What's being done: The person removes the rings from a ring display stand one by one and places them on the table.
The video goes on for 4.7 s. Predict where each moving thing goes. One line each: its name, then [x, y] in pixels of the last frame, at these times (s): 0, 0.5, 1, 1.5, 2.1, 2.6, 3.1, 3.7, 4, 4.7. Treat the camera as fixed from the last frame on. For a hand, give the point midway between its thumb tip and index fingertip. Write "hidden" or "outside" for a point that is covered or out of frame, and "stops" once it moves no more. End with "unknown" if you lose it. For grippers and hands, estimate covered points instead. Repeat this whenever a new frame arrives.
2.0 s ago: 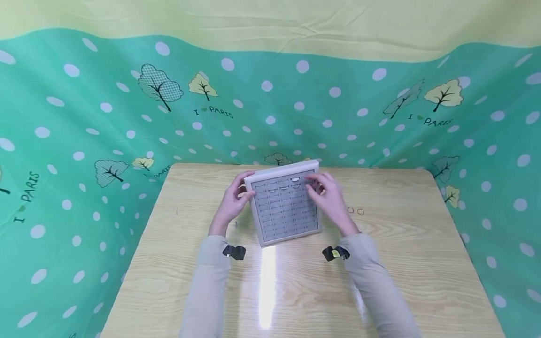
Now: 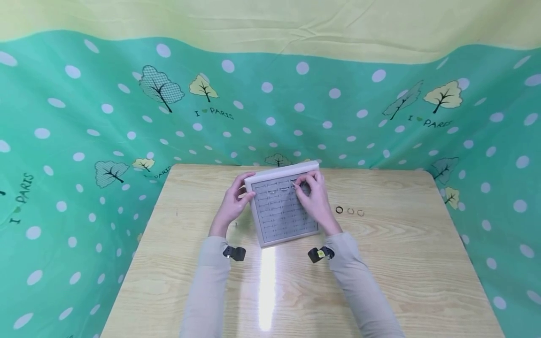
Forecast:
wide silver ring: [294, 182] [298, 185] [307, 191] [326, 198] [343, 205] [357, 209] [366, 213] [369, 214] [371, 215] hidden
right hand: [294, 185] [295, 187] [306, 194] [323, 201] [342, 210] [357, 212] [367, 217] [369, 218] [371, 218] [364, 211]

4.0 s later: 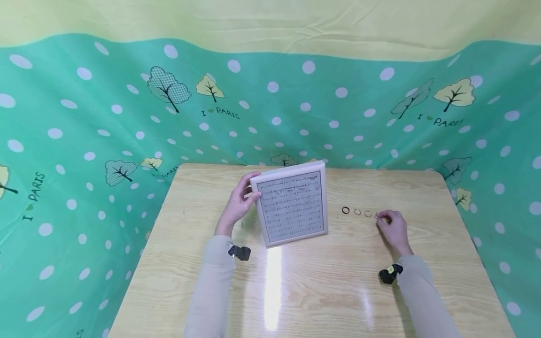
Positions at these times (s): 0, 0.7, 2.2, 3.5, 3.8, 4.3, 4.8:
thin gold ring: [312, 178] [312, 178] [312, 178] [313, 184] [316, 188] [326, 197] [339, 208]
right hand: [378, 219] [372, 212] [317, 180] [312, 186] [316, 189] [326, 200] [338, 210]

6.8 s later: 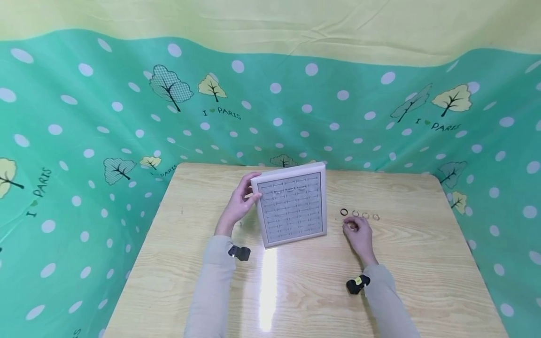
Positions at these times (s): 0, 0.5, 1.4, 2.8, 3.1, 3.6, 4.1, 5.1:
thin silver ring: [300, 191] [300, 191] [300, 191] [301, 191] [300, 192] [301, 201] [315, 207] [350, 223]
right hand: [343, 225] [340, 218] [313, 200] [300, 193] [299, 195] [298, 206] [312, 212] [349, 227]

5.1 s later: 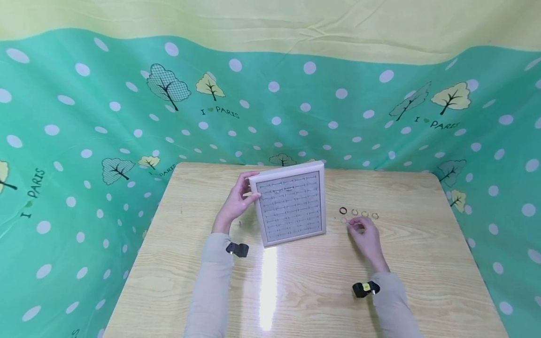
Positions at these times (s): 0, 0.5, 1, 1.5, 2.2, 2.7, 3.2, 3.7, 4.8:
right hand: [348, 226] [353, 226] [354, 225] [354, 225] [342, 215] [330, 207] [314, 203] [296, 194] [285, 192]

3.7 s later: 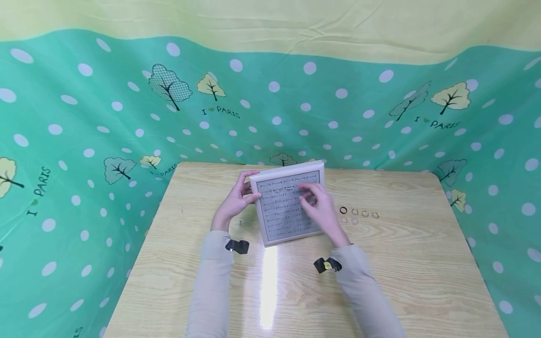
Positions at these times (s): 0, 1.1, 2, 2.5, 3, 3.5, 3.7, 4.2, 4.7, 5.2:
thin silver ring: [287, 191] [288, 190] [290, 193] [301, 200] [321, 205] [335, 212] [342, 215] [356, 219] [363, 222] [365, 223]
right hand: [297, 193] [285, 191] [287, 198] [298, 203] [317, 208] [334, 215] [339, 217] [355, 222] [362, 225] [365, 225]

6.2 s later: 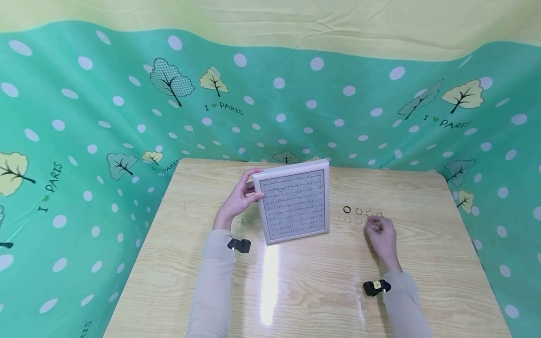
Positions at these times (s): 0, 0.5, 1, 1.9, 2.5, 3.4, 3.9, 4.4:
thin metal ring: [281, 191] [281, 191] [281, 191] [281, 191] [281, 191] [282, 192] [287, 200] [300, 212]
right hand: [368, 223] [353, 212] [330, 201] [300, 196] [281, 192] [279, 194] [283, 203] [299, 214]

